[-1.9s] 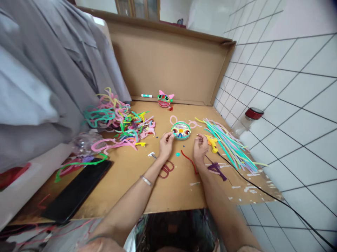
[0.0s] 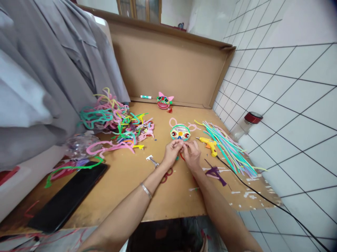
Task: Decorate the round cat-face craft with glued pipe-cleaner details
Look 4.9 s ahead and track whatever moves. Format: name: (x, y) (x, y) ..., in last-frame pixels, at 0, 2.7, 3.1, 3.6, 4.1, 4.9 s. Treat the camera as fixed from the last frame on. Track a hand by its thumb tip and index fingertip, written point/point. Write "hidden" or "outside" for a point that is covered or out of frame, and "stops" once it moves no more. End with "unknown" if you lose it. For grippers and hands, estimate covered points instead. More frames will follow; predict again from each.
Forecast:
round cat-face craft with pink loop ears: (180, 133) (181, 137) (179, 139) stops
left hand: (183, 142)/(182, 144) (176, 137)/(172, 132) (175, 138)/(171, 135) (174, 137)/(171, 133) (171, 135)/(168, 132) (172, 135)/(169, 137)
right hand: (185, 145)/(182, 145) (193, 137)/(192, 139) (190, 137)/(189, 139) stops

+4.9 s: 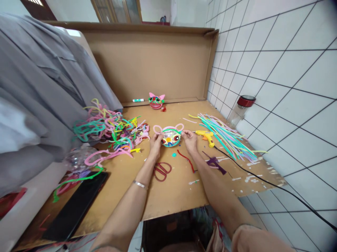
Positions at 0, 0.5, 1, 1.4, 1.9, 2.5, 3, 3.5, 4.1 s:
yellow hot glue gun: (207, 136) (207, 136) (207, 136) (207, 136) (207, 136) (205, 135) (209, 133) (204, 132) (195, 136)
small teal pipe-cleaner coil: (182, 132) (183, 132) (182, 131) (186, 129) (173, 146) (176, 151) (179, 151) (169, 144) (167, 144)
right hand: (182, 132)/(181, 134) (183, 131)/(182, 133) (183, 131)/(183, 133) (187, 130)/(187, 131) (175, 147)/(174, 148) (202, 137)/(211, 137) (207, 136)/(213, 138) (198, 135)/(202, 137) (193, 141)/(196, 138)

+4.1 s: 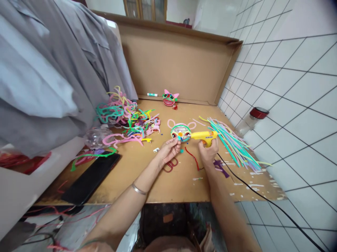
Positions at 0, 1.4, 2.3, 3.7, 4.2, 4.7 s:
yellow hot glue gun: (205, 137) (204, 137) (202, 137) (202, 137) (204, 136) (215, 139)
left hand: (180, 139)/(178, 141) (182, 140)/(180, 139) (179, 139)/(176, 133) stops
right hand: (203, 141)/(205, 139) (201, 141)/(204, 139) (201, 142)/(203, 139) (201, 142)/(202, 141) (203, 141)/(204, 139) (211, 142)/(220, 141)

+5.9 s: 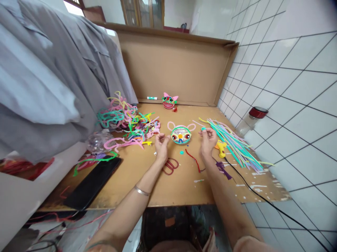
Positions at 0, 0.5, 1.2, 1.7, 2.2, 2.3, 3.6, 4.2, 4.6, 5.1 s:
small teal pipe-cleaner coil: (203, 129) (198, 134) (194, 134) stops
left hand: (169, 137)/(164, 136) (173, 131)/(172, 132) (178, 136)/(173, 134) stops
right hand: (204, 131)/(205, 132) (199, 134)/(199, 135) (194, 135)/(194, 135) stops

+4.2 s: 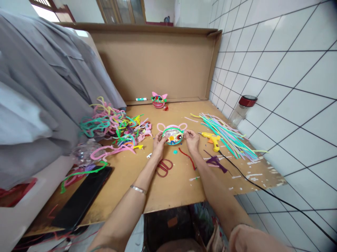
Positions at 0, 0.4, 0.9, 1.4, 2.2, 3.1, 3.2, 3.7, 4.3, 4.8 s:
left hand: (168, 136)/(164, 133) (168, 135)/(164, 133) (168, 136)/(164, 133) (167, 135)/(163, 132) (163, 135)/(160, 132) (166, 149)/(169, 146) (168, 150)/(170, 146) (175, 151)/(176, 147) (178, 151)/(176, 150) (177, 153)/(178, 155)
right hand: (185, 131)/(184, 133) (185, 131)/(183, 133) (186, 133)/(185, 131) (190, 133)/(189, 131) (191, 136)/(191, 134) (177, 153)/(176, 152) (178, 153)/(177, 153) (180, 151)/(182, 148) (177, 153)/(181, 150) (176, 153)/(180, 152)

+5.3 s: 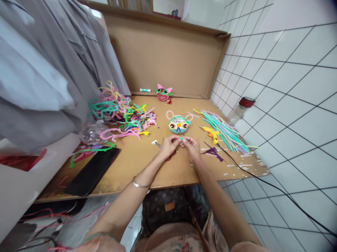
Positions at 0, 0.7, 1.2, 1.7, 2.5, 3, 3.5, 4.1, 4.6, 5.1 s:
yellow hot glue gun: (213, 133) (213, 133) (209, 130) (213, 130) (200, 135) stops
right hand: (182, 140)/(183, 140) (183, 140)/(184, 142) (206, 134)/(211, 134) (212, 134)/(216, 135) (199, 139)/(202, 139) (198, 140)/(201, 138) (199, 140)/(201, 138) (199, 141)/(201, 140) stops

